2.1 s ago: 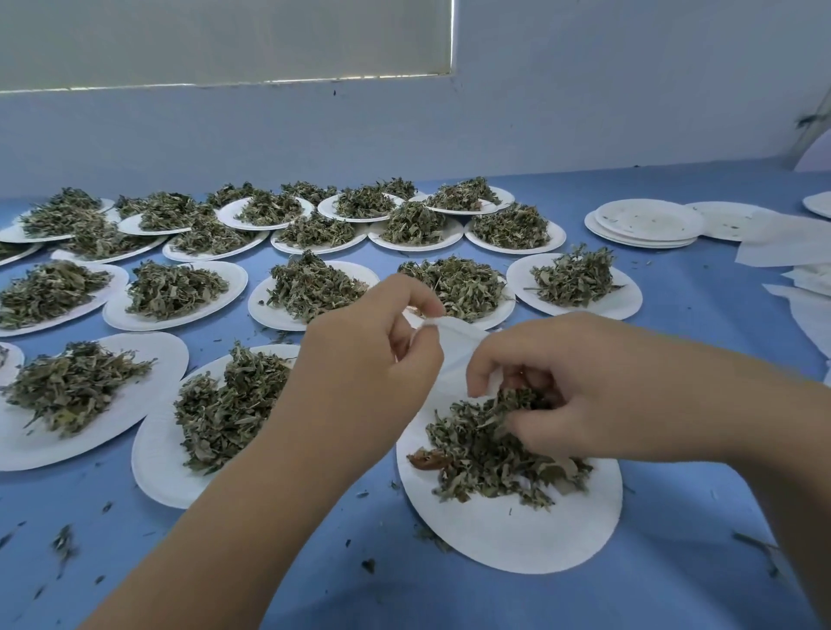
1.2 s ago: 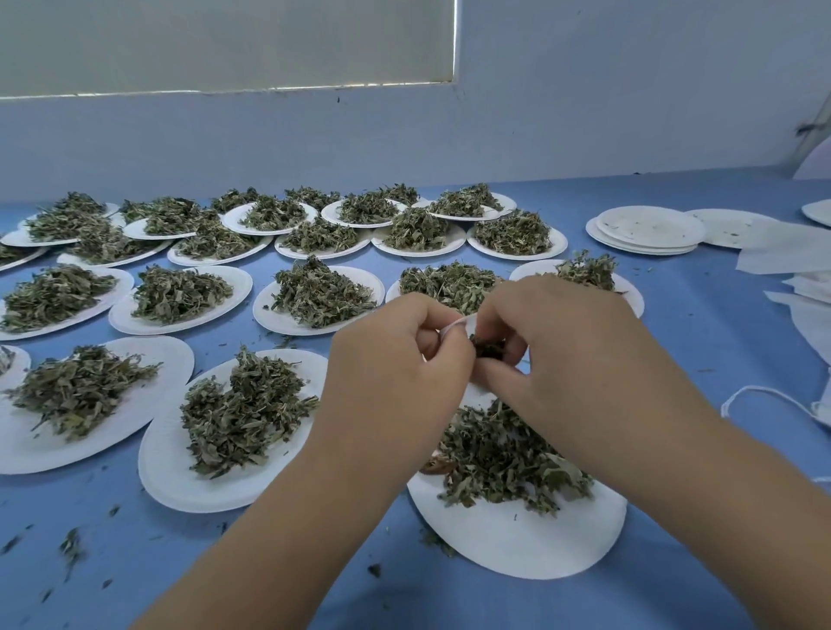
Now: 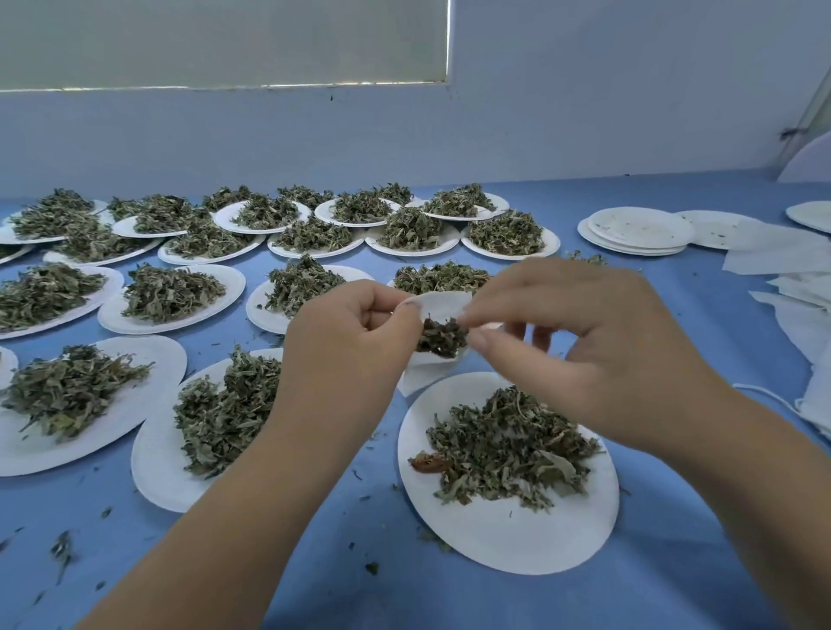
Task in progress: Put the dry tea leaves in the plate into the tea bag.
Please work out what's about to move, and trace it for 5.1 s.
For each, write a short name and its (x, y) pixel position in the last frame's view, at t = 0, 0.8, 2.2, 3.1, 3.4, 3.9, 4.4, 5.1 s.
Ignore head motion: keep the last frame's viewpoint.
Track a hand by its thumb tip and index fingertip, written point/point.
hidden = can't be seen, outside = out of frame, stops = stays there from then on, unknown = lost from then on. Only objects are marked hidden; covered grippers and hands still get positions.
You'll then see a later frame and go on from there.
white tea bag: (435, 340) (453, 348) (443, 325) (489, 341) (486, 337) (490, 347) (474, 377) (457, 368)
dry tea leaves: (504, 448) (504, 448) (513, 450) (520, 358) (517, 359) (511, 367) (493, 363) (474, 364)
left hand: (417, 303)/(428, 319) (438, 317)/(457, 329) (416, 300)/(430, 313) (470, 338)/(481, 351) (476, 345)/(492, 361) (484, 340)/(500, 358) (474, 334)/(480, 373) (461, 327)/(472, 351)
right hand: (473, 331)/(457, 331) (451, 385)/(442, 371) (472, 444)/(442, 440) (490, 355)/(455, 353) (489, 356)/(488, 325) (484, 370)/(481, 318) (479, 369)/(470, 344) (465, 367)/(461, 352)

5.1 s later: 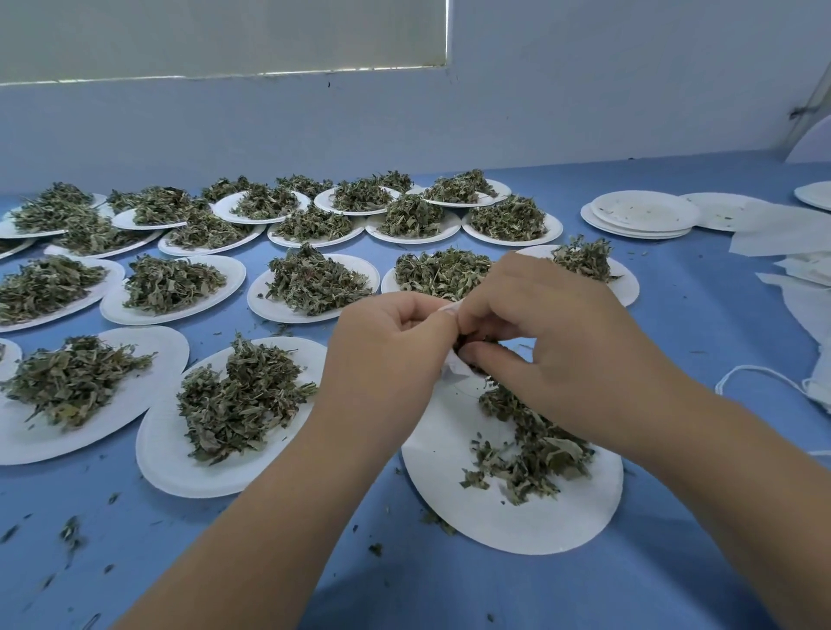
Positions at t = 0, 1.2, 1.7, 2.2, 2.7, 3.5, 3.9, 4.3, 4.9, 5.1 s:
white tea bag: (457, 351) (455, 314) (459, 326) (447, 333) (446, 331) (455, 334) (471, 333) (475, 333) (461, 332) (436, 326)
dry tea leaves: (474, 346) (531, 441) stops
left hand: (461, 309)/(472, 333) (435, 289)/(447, 313) (458, 300)/(474, 317) (441, 290)/(460, 306) (434, 292)/(453, 309) (444, 299)/(461, 315) (465, 306)/(479, 326) (470, 316)/(489, 331) (443, 298)/(462, 318) (411, 279)/(428, 296)
right hand: (466, 349)/(461, 334) (469, 333)/(475, 318) (468, 335)/(456, 346) (500, 372)/(456, 381) (472, 365)/(447, 362) (481, 358)/(463, 370) (472, 365)/(463, 368) (469, 354)/(481, 356) (454, 368)/(451, 355) (540, 397)/(532, 345)

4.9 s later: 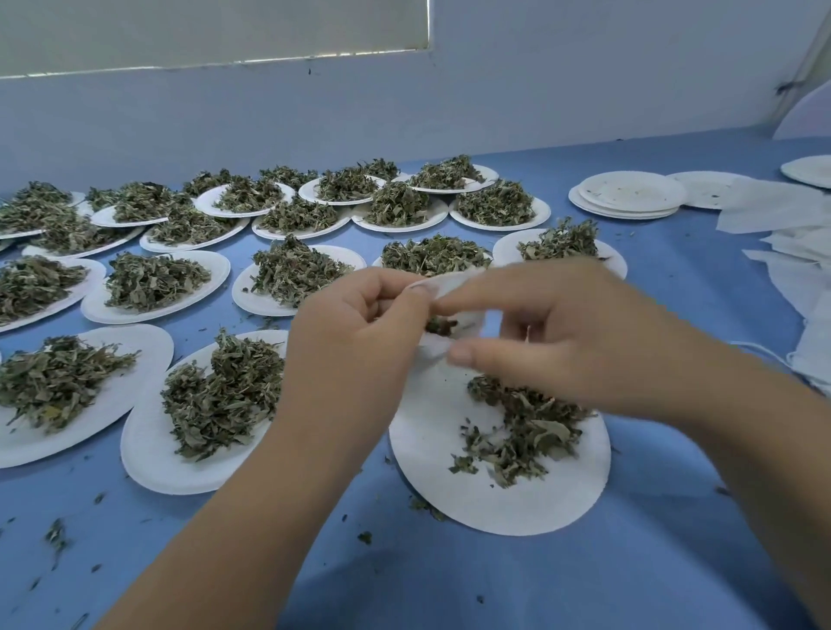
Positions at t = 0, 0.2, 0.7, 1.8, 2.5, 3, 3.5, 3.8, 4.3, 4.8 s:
white tea bag: (444, 318) (419, 313) (410, 295) (462, 333) (472, 324) (473, 328) (464, 334) (463, 333) (448, 319) (437, 311)
dry tea leaves: (519, 429) (519, 429) (510, 418) (505, 407) (504, 330) (496, 320) (474, 331) (496, 416) stops
left hand: (424, 284)/(444, 304) (391, 266)/(409, 282) (376, 249)/(394, 260) (433, 300)/(456, 315) (451, 310)/(471, 322) (453, 308)/(474, 323) (450, 307)/(472, 318) (452, 306)/(480, 316) (432, 284)/(446, 304) (412, 276)/(424, 289)
right hand: (435, 354)/(434, 341) (524, 380)/(516, 329) (503, 479)/(504, 392) (516, 407)/(506, 392) (484, 336)/(486, 326) (459, 347)/(477, 312) (474, 334)/(471, 331) (459, 332)/(460, 329) (472, 296)/(472, 283) (449, 334)/(462, 284)

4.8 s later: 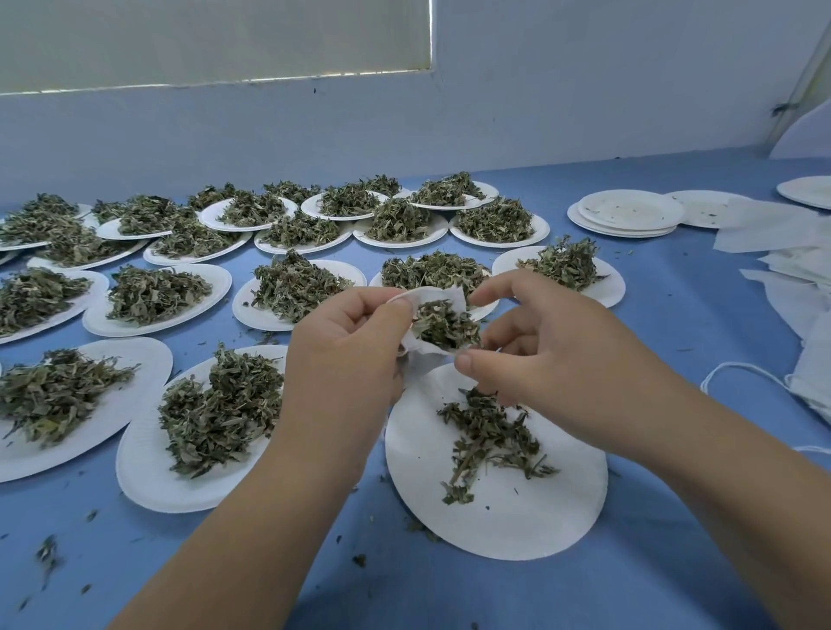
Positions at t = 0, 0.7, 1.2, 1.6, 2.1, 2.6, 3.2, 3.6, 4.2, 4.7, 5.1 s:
white tea bag: (435, 330) (465, 335) (447, 344) (443, 338) (427, 330) (435, 332) (436, 331) (452, 337) (435, 321) (463, 343) (478, 345)
dry tea leaves: (491, 439) (491, 439) (491, 439) (491, 439) (491, 439) (482, 444) (481, 435) (471, 439) (494, 407) (517, 360) (499, 349)
left hand: (411, 295)/(422, 308) (455, 317)/(473, 333) (437, 307)/(458, 324) (429, 300)/(448, 314) (406, 287)/(421, 302) (408, 289)/(425, 303) (411, 289)/(426, 302) (423, 299)/(447, 314) (405, 279)/(427, 287) (439, 308)/(461, 314) (464, 335)/(482, 339)
right hand: (447, 353)/(460, 304) (456, 350)/(453, 359) (502, 366)/(434, 361) (513, 351)/(441, 362) (486, 316)/(488, 308) (442, 514)/(423, 402) (451, 477)/(423, 393) (454, 446)/(430, 433) (481, 407)/(473, 418) (495, 366)/(481, 340) (474, 356)/(470, 350)

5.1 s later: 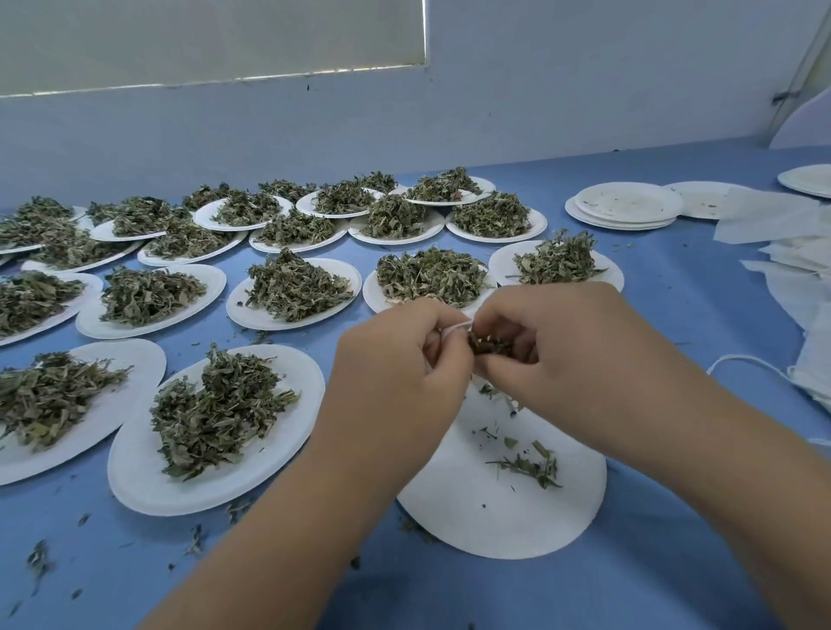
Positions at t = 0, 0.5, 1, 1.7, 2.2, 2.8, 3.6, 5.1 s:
white tea bag: (473, 340) (470, 337) (461, 334) (423, 325) (441, 331) (436, 328) (437, 329) (438, 340)
dry tea leaves: (493, 344) (494, 348) (524, 462) stops
left hand: (458, 330)/(477, 334) (458, 330)/(484, 339) (448, 323)/(474, 332) (403, 285)/(417, 302) (432, 296)/(451, 313) (421, 292)/(439, 306) (426, 287)/(446, 298) (432, 297)/(455, 306)
right hand: (468, 352)/(465, 346) (456, 341)/(479, 354) (453, 350)/(461, 347) (430, 369)/(451, 286) (446, 353)/(444, 334) (446, 343)/(439, 313) (470, 319)/(443, 312) (437, 389)/(447, 372)

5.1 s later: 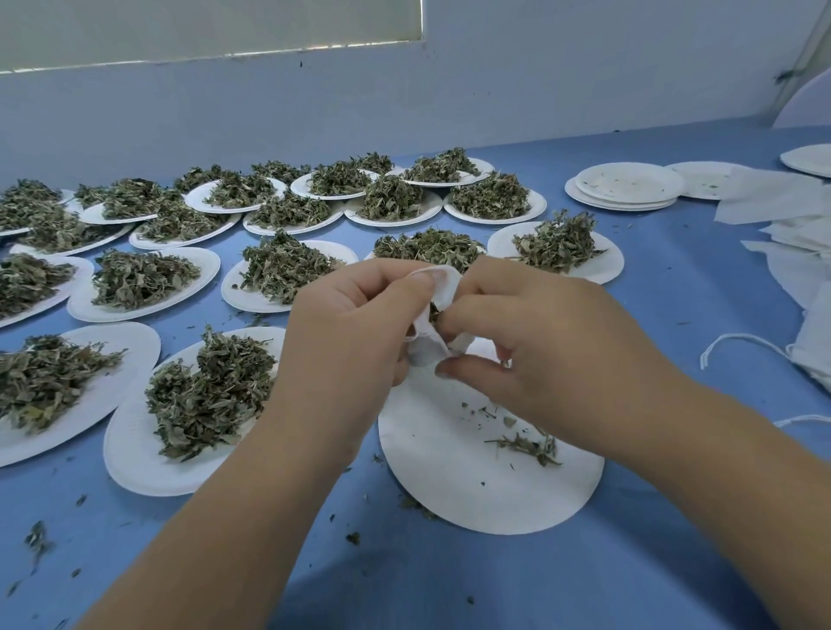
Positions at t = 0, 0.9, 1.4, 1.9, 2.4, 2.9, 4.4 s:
white tea bag: (436, 318) (439, 314) (436, 308) (439, 309) (443, 314) (447, 312) (466, 306)
dry tea leaves: (527, 444) (527, 444) (518, 412) (510, 410) (509, 420) (505, 433) (472, 317)
left hand: (430, 275)/(453, 283) (423, 277)/(453, 286) (406, 258)/(430, 273) (410, 259)/(435, 275) (414, 264)/(439, 280) (418, 262)/(448, 276) (434, 260)/(464, 276)
right hand: (435, 369)/(445, 351) (462, 346)/(439, 349) (527, 502)/(449, 363) (507, 467)/(455, 369) (510, 447)/(454, 409) (503, 422)/(475, 441) (534, 372)/(517, 352)

